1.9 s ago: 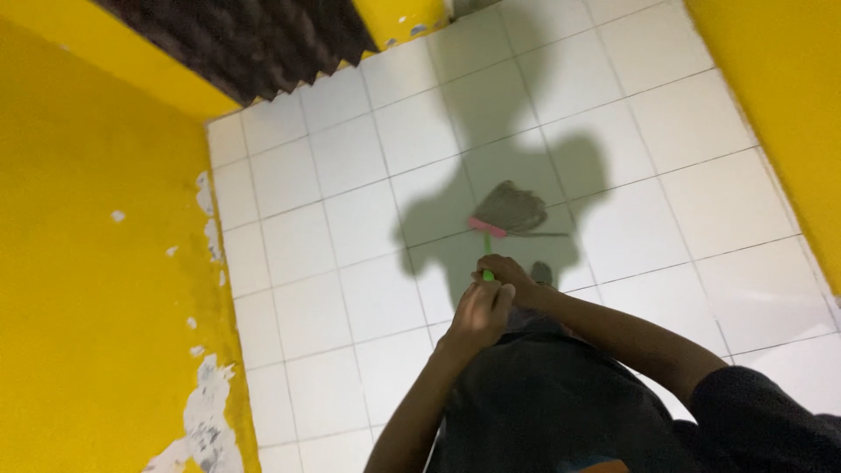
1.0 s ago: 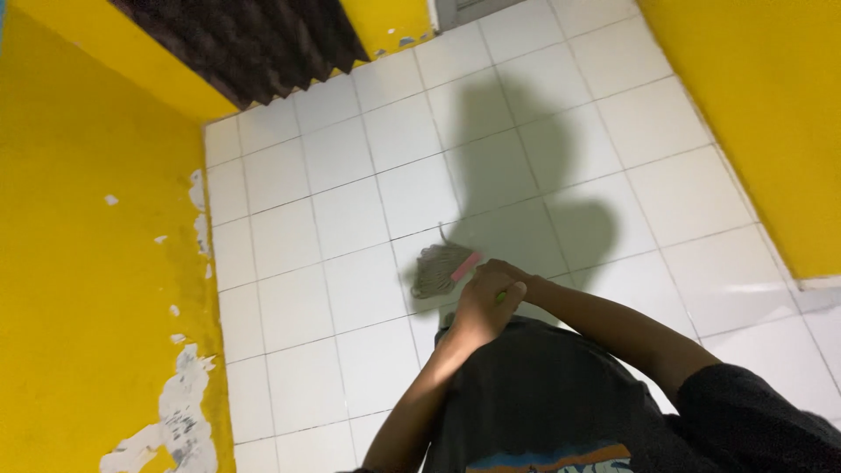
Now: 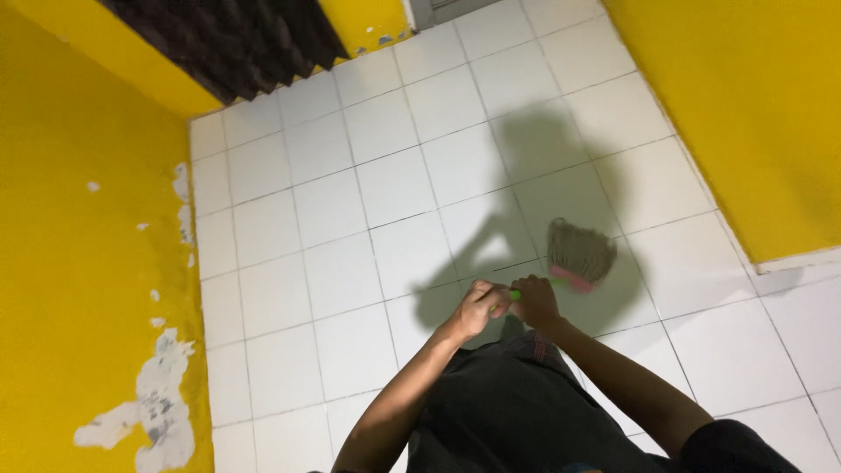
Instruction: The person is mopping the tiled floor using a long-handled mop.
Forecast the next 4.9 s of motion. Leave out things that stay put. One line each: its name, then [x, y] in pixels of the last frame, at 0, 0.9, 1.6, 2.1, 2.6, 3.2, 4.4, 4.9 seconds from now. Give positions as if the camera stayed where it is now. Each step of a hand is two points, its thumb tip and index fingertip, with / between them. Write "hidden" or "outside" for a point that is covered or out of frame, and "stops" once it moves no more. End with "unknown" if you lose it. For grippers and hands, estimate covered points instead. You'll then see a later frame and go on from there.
string mop with green handle and pink head: [572, 279] [359, 433] [551, 418] [689, 459] outside outside outside outside
left hand: [503, 294]/[500, 315] outside outside outside outside outside outside outside
right hand: [511, 298]/[513, 292] [395, 457]/[397, 443] [549, 441]/[543, 425] outside/[613, 465] outside outside outside outside

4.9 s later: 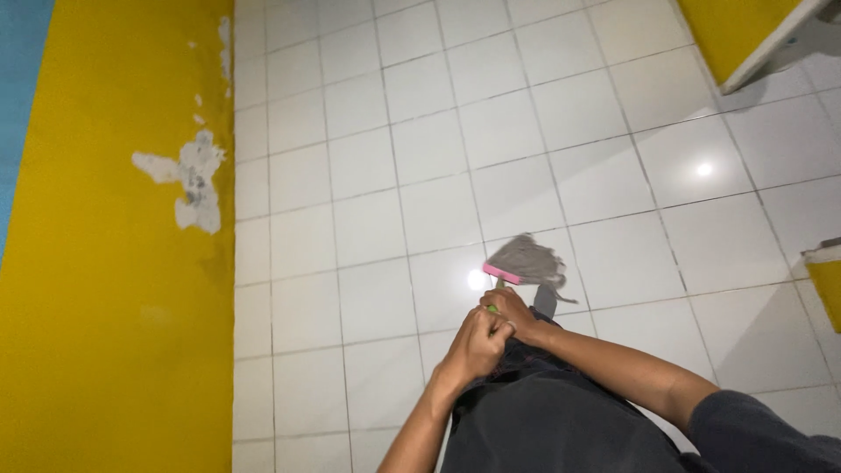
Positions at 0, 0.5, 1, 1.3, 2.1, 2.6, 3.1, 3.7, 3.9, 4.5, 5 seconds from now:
string mop with green handle and pink head: [502, 273] [417, 386] [575, 400] [692, 415] outside outside outside outside outside outside outside
left hand: [507, 327]/[489, 344] [485, 390]/[489, 409] [649, 469]/outside outside outside outside outside outside outside outside outside
right hand: [480, 314]/[484, 313] [447, 391]/[456, 396] [569, 408]/[580, 410] [637, 444]/[645, 447] outside outside outside outside outside outside outside

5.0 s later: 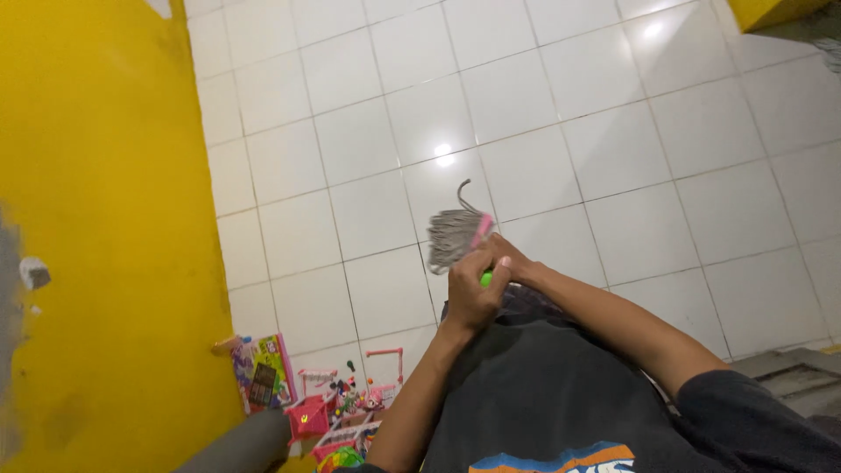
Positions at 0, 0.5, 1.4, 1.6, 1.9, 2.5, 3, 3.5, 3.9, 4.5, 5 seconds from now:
string mop with green handle and pink head: [481, 231] [648, 208] outside outside outside outside outside outside outside outside outside
left hand: [504, 259]/[498, 270] [483, 156]/[484, 184] [597, 1]/[593, 15] outside outside outside outside outside outside outside outside
right hand: [473, 263]/[482, 268] [530, 215]/[537, 216] [553, 48]/[547, 25] [557, 16]/outside outside outside outside outside outside outside outside

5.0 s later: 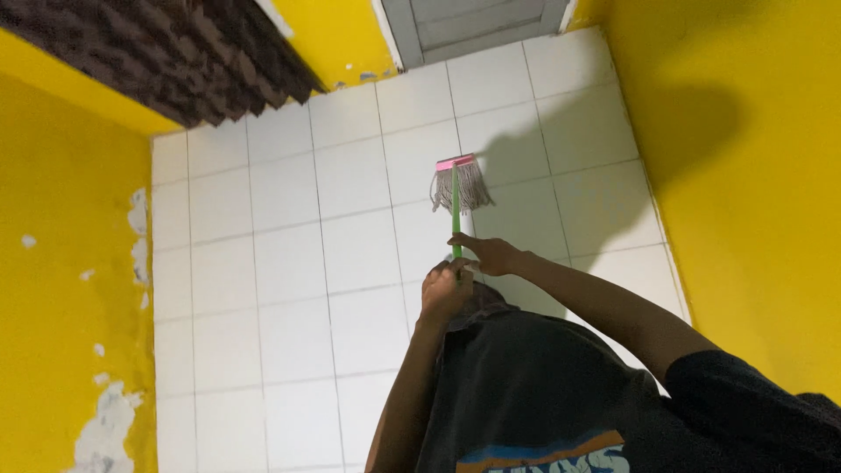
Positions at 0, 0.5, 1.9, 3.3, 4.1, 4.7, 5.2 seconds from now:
string mop with green handle and pink head: [455, 164] [432, 69] outside outside outside [422, 92] [551, 65]
left hand: [464, 271]/[464, 260] [431, 170]/[434, 166] outside outside outside [454, 61]/[453, 75] [594, 63]/[582, 78]
right hand: [466, 267]/[450, 240] [440, 179]/[423, 157] outside [646, 1]/outside [512, 70]/[510, 59] [438, 132]/[430, 138] [536, 131]/[537, 127]

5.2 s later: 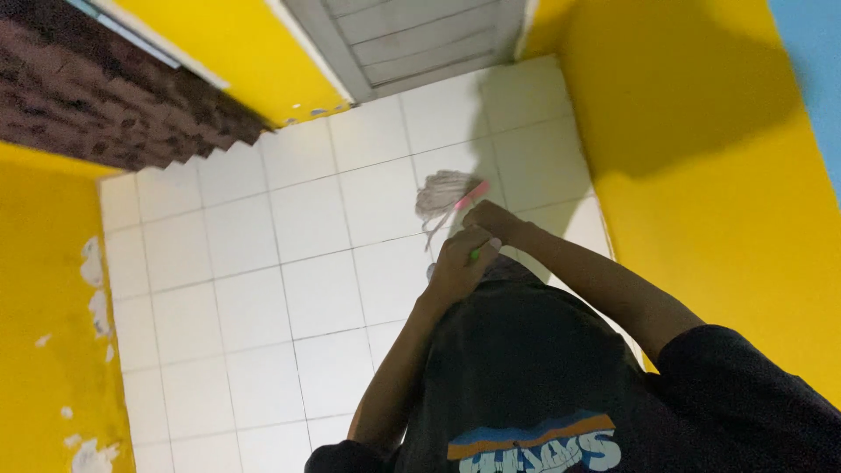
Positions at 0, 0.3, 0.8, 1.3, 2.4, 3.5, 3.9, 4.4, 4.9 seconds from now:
string mop with green handle and pink head: [472, 196] [576, 178] [665, 264] [538, 269] [498, 380] outside outside outside outside
left hand: [496, 244]/[489, 249] [566, 246]/[562, 250] [597, 280]/[580, 305] [529, 347]/[526, 366] outside outside outside outside outside
right hand: [471, 236]/[472, 231] [532, 227]/[538, 225] [573, 268]/[582, 277] [497, 299]/[508, 305] [499, 401]/[503, 395] [572, 466]/[579, 464] outside outside outside

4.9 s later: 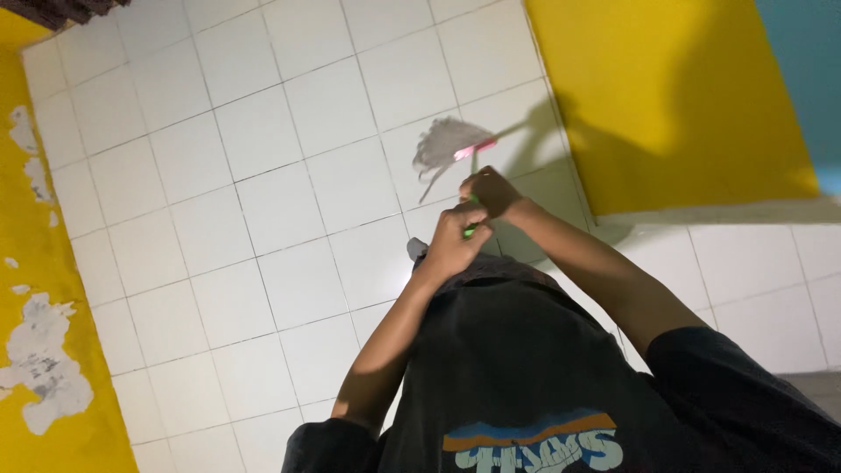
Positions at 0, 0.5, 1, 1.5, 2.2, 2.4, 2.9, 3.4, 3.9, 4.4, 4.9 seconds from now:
string mop with green handle and pink head: [474, 150] [591, 186] [458, 195] [324, 230] [482, 255] [560, 248] [622, 284] [512, 386] outside [513, 464] outside
left hand: [487, 227]/[486, 235] [542, 237]/[537, 258] [459, 253]/[452, 268] [366, 316]/[373, 326] [539, 361]/[529, 357] [591, 367]/[581, 365] [590, 376]/[574, 395] outside outside outside outside
right hand: [464, 204]/[475, 205] [525, 223]/[533, 225] [445, 230]/[443, 220] [364, 292]/[362, 285] [483, 292]/[497, 294] [533, 291]/[546, 293] [558, 320]/[566, 321] [471, 400]/[479, 394] outside [511, 471]/outside outside

